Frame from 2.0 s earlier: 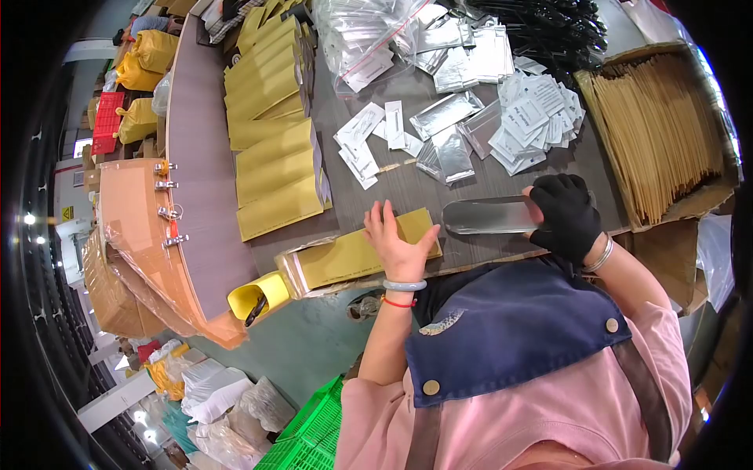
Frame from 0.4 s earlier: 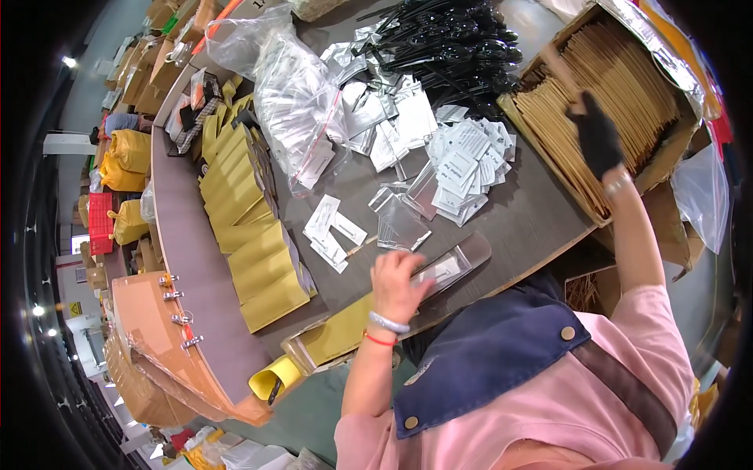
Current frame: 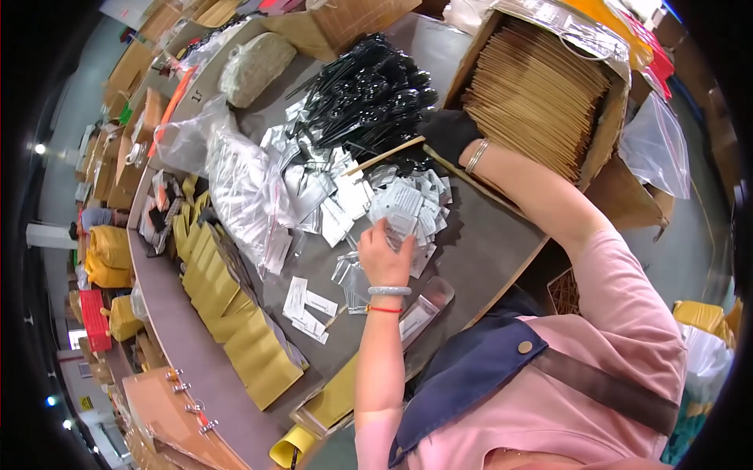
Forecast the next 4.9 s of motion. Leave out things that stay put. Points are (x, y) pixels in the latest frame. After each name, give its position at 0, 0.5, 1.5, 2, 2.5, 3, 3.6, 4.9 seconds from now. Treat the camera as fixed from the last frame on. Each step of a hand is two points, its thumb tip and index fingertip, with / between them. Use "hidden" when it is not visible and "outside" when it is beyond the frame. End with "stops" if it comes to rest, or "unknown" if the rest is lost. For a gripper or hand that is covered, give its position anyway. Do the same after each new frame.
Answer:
long metal scoop: (416, 320) (416, 320) (416, 320) (416, 320) (427, 288) (427, 301) (393, 341) (378, 354)
long yellow-brown envelope: (339, 391) (339, 391) (340, 392) (354, 369) (306, 381) (265, 379) stops
pair of wooden clock hands: (386, 155) (384, 161) (420, 318) hidden hidden hidden hidden hidden
small white sachet: (398, 230) (378, 289) hidden hidden hidden hidden hidden hidden
small white sachet: hidden hidden (372, 307) (372, 307) (372, 307) (372, 307) (372, 307) (338, 304)
left hand: (409, 239)/(383, 220) (386, 302)/(361, 283) (398, 364)/(372, 345) (418, 335)/(397, 307) (353, 361)/(354, 346) (391, 338)/(350, 335) (385, 338)/(349, 329) (358, 298)/(342, 295)
right hand: (427, 137)/(425, 133) (447, 161)/(443, 155) (458, 281)/(434, 286) (421, 329)/(411, 314) (444, 305)/(426, 280) (450, 308)/(426, 278) (414, 347)/(390, 324) (448, 171)/(438, 160)

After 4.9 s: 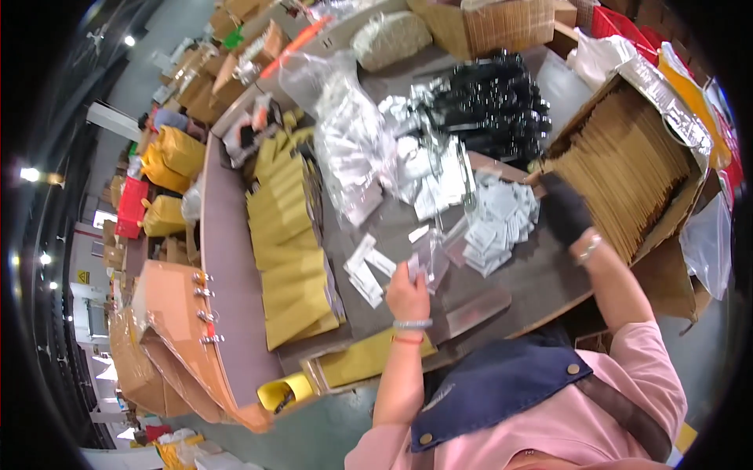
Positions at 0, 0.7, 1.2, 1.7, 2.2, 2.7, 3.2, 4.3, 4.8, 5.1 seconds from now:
long metal scoop: (459, 321) (459, 321) (459, 321) (459, 321) (459, 321) (490, 290) (481, 309) (465, 314) stops
long yellow-brown envelope: (367, 357) (367, 357) (367, 357) (391, 345) (403, 339) (310, 310) (301, 310) stops
pair of wooden clock hands: (506, 170) (545, 183) (478, 292) (467, 315) hidden hidden hidden hidden hidden hidden
pair of wooden clock hands: hidden hidden hidden hidden hidden hidden hidden hidden (536, 134) (505, 151)
black clock hand: hidden (486, 239) (461, 311) (458, 303) hidden hidden hidden hidden hidden hidden
clear bag with white label: (426, 258) (475, 310) (462, 320) hidden hidden hidden hidden hidden hidden hidden
clear bag with white label: hidden hidden hidden hidden hidden (430, 260) (430, 260) (430, 259) (466, 312) (468, 315)
left hand: (425, 274)/(412, 265) (460, 332)/(463, 307) (449, 350)/(449, 329) (457, 339)/(453, 305) (469, 330)/(468, 293) (370, 317)/(368, 304) (433, 331)/(393, 310) (435, 278)/(421, 265) (455, 321)/(450, 303) (485, 263)/(473, 240)
right hand: (547, 194)/(541, 180) (535, 219)/(534, 226) (507, 297)/(502, 283) (490, 311)/(478, 303) (471, 319)/(473, 306) (508, 304)/(504, 268) (487, 325)/(479, 292) (634, 190)/(639, 181) (575, 163)/(575, 149) (543, 158)/(541, 147)

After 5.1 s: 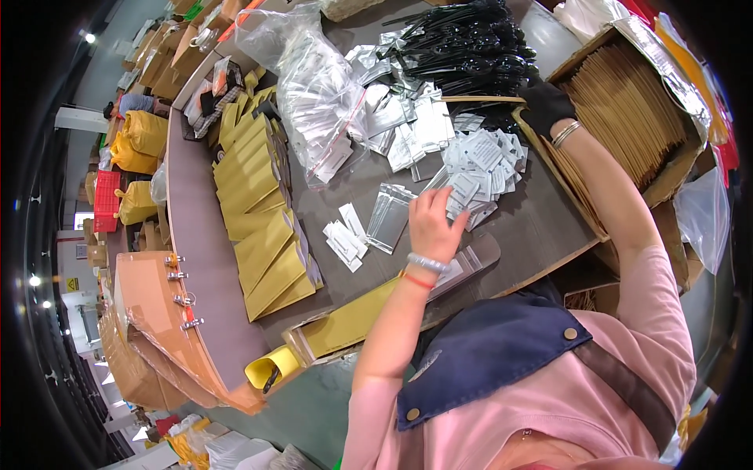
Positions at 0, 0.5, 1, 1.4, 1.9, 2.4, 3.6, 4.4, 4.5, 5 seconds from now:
long yellow-brown envelope: (348, 324) (348, 324) (348, 324) (348, 324) (370, 311) (361, 306) (278, 280) stops
pair of wooden clock hands: (485, 99) (485, 102) (453, 225) (446, 271) (461, 267) hidden hidden hidden hidden hidden
black clock hand: hidden hidden (460, 256) (444, 262) hidden hidden hidden hidden hidden hidden
clear bag with white label: hidden hidden hidden hidden hidden hidden (396, 214) (397, 206) (398, 206) (448, 264)
small white sachet: (459, 192) (451, 233) (454, 272) hidden hidden hidden hidden hidden hidden hidden
left hand: (467, 218)/(453, 193) (448, 254)/(435, 228) (441, 310)/(443, 286) (421, 316)/(408, 287) (442, 296)/(438, 259) (428, 283)/(436, 274) (398, 272)/(362, 258) (397, 227)/(384, 217) (402, 232)/(387, 216) (438, 275)/(428, 259)
right hand: (527, 107)/(524, 95) (525, 101)/(523, 96) (494, 236)/(492, 229) (488, 256)/(476, 245) (481, 255)/(479, 250) (468, 277)/(454, 245) (443, 290)/(429, 256) (626, 147)/(629, 135) (625, 146)/(629, 133) (628, 139)/(630, 124)

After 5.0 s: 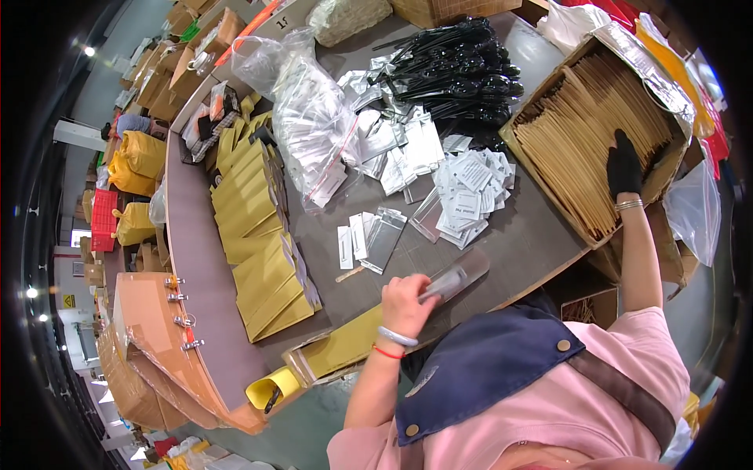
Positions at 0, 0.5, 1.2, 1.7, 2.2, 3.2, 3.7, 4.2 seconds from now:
long metal scoop: (446, 284) (446, 284) (446, 284) (446, 284) (446, 284) (457, 271) (470, 269) (421, 299)
long yellow-brown envelope: (351, 340) (351, 340) (351, 340) (351, 340) (351, 340) (371, 330) (274, 306) (274, 306)
pair of wooden clock hands: hidden (458, 105) (594, 102) (567, 146) (436, 262) hidden hidden hidden
black clock hand: hidden hidden (517, 155) (486, 212) (435, 280) hidden hidden hidden
small white sachet: hidden hidden (457, 211) (455, 280) (455, 280) hidden hidden hidden
left hand: (433, 294)/(422, 279) (466, 234)/(456, 203) (460, 224)/(448, 199) (429, 286)/(426, 279) (425, 329)/(416, 307) (425, 303)/(434, 291) (411, 307)/(367, 292) (404, 286)/(368, 271)
right hand: (612, 146)/(612, 130) (499, 111)/(498, 97) (554, 143)/(553, 141) (535, 204)/(527, 188) (477, 263)/(467, 247) (462, 293)/(449, 263) (479, 288)/(467, 254) (437, 312)/(422, 283)

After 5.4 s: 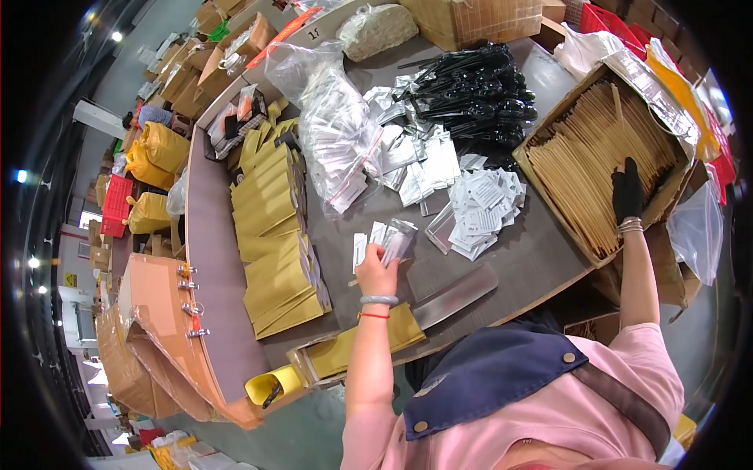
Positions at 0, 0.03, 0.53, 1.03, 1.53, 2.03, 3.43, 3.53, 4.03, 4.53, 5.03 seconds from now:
long metal scoop: (447, 303) (447, 303) (447, 303) (447, 303) (447, 303) (447, 303) (447, 303) (447, 303) (447, 303) (447, 303) (470, 276)
long yellow-brown envelope: (353, 345) (353, 345) (353, 345) (353, 345) (353, 345) (353, 345) (353, 345) (353, 345) (353, 345) (389, 328) (336, 310)
pair of wooden clock hands: (619, 120) (619, 117) (461, 94) (451, 101) (452, 100) (465, 85) (504, 210) (491, 229) (457, 298) hidden hidden
black clock hand: hidden hidden hidden hidden hidden hidden (477, 251) (469, 269) (448, 292) (452, 290) hidden
clear bag with white label: (397, 241) (398, 240) (422, 261) (458, 294) (462, 295) (454, 296) (454, 296) (454, 296) (454, 296) hidden hidden
left hand: (398, 261)/(383, 253) (397, 260)/(383, 252) (421, 272)/(413, 268) (452, 307)/(449, 293) (452, 307)/(447, 301) (448, 301)/(444, 296) (430, 303)/(428, 288) (440, 317)/(439, 301) (422, 336)/(407, 307) (448, 322)/(440, 286) (384, 303)/(390, 296)
right hand: (623, 167)/(629, 158) (620, 166)/(627, 155) (485, 113)/(495, 102) (473, 114)/(490, 107) (472, 119)/(485, 105) (495, 113)/(512, 102) (518, 255)/(522, 234) (509, 268)/(510, 246) (496, 286)/(485, 272) (469, 301)/(465, 290) (497, 292)/(495, 256)

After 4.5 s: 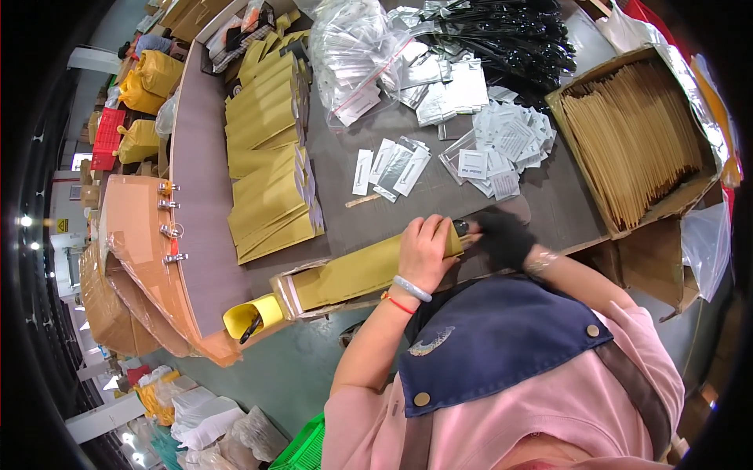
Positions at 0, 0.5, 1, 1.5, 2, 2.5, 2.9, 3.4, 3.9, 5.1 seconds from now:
long metal scoop: (476, 227) (491, 210) (488, 225) (469, 237) stops
long yellow-brown envelope: (386, 260) (328, 234) (272, 220) stops
pair of wooden clock hands: hidden hidden hidden hidden hidden hidden (647, 103) (475, 58) (473, 62) (573, 53)
clear bag with white label: hidden hidden (408, 171) (408, 171) (405, 170) (459, 238) (469, 238) stops
small white sachet: hidden hidden hidden hidden hidden hidden hidden hidden (464, 155) (477, 239)
left hand: (451, 262)/(449, 220) (385, 230)/(393, 222) (419, 250)/(375, 227) (413, 194)/(385, 175) (403, 195)/(384, 179) (444, 251)/(440, 231) (458, 239)/(457, 208) (471, 193)/(472, 159) (468, 189)/(467, 164) (441, 249)/(443, 237)
right hand: (476, 241)/(474, 229) (512, 238)/(516, 196) (503, 244)/(500, 204) (484, 216)/(488, 190) (638, 168)/(646, 159) (638, 159)/(643, 149) (656, 150)/(660, 139) (513, 78)/(513, 55) (518, 69)/(517, 59) (561, 89)/(559, 81)

